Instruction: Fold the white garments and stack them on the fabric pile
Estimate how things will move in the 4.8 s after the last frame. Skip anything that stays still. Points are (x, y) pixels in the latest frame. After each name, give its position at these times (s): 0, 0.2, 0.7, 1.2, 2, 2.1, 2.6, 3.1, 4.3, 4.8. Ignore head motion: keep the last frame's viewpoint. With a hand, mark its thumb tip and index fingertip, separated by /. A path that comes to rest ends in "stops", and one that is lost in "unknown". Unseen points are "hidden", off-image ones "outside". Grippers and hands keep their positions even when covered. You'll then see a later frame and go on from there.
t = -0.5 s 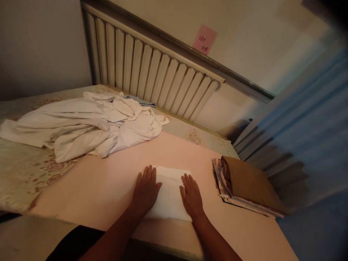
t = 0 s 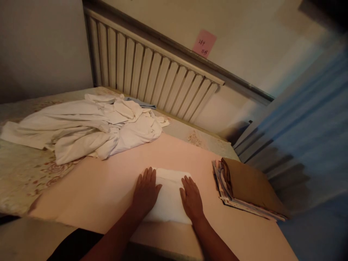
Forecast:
left hand: (157, 184)/(155, 171) (158, 184)/(155, 171) (157, 183)/(155, 171) (158, 182)/(155, 170) (157, 181)/(155, 170) (157, 180)/(155, 170) (154, 174)/(154, 175) (153, 178)/(152, 179) stops

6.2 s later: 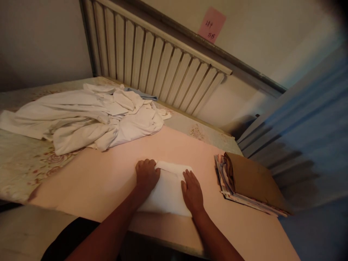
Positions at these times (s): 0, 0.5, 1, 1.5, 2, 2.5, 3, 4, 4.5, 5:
left hand: (156, 168)/(155, 166) (153, 168)/(154, 168) (151, 169)/(154, 167) (150, 167)/(153, 163) (174, 188)/(178, 182) (169, 184)/(172, 176) (167, 182)/(168, 173) (164, 181)/(165, 171) (159, 181)/(164, 172) (157, 180)/(160, 170)

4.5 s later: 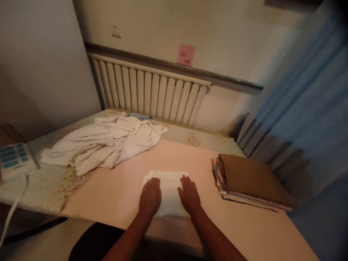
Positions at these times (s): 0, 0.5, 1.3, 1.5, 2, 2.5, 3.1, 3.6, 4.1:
left hand: (157, 188)/(161, 180) (156, 188)/(158, 179) (155, 186)/(156, 178) (155, 186)/(156, 178) (156, 186)/(156, 178) (156, 186)/(156, 177) (156, 186)/(156, 177) (146, 190)/(143, 185) unknown
right hand: (180, 188)/(181, 179) (184, 191)/(185, 181) (186, 192)/(189, 182) (171, 198)/(171, 186) (175, 190)/(176, 182) (178, 189)/(181, 180) (183, 195)/(182, 185) (191, 194)/(193, 186) unknown

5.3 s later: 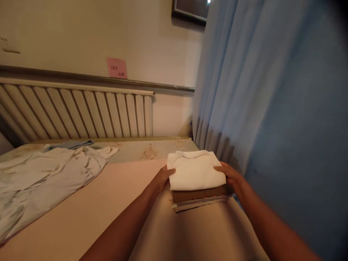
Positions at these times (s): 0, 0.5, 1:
folded white garment: (195, 170) (201, 177) (200, 176)
right hand: (214, 169)/(209, 162) (219, 175)/(217, 172) (221, 168)/(221, 163)

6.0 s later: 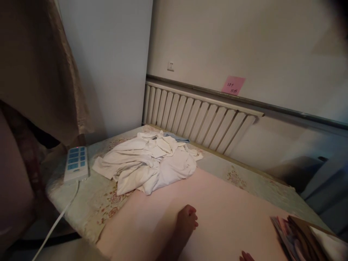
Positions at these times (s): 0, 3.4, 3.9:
cream-white top with ruffled front: (135, 178) (211, 212) (205, 214)
left hand: (198, 214)/(196, 213) (191, 200)/(190, 199) (192, 203)/(191, 198)

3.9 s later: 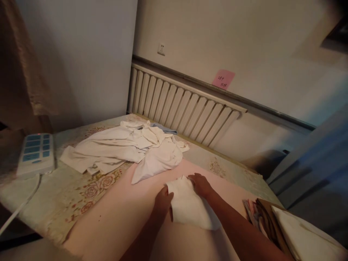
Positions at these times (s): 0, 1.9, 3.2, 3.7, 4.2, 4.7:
cream-white top with ruffled front: (188, 203) (204, 228) (199, 213) (200, 220) stops
left hand: (176, 194)/(175, 189) (183, 195)/(181, 189) (177, 192)/(174, 186) (178, 200)/(176, 199) unknown
right hand: (194, 182)/(189, 178) (216, 193)/(216, 200) unknown

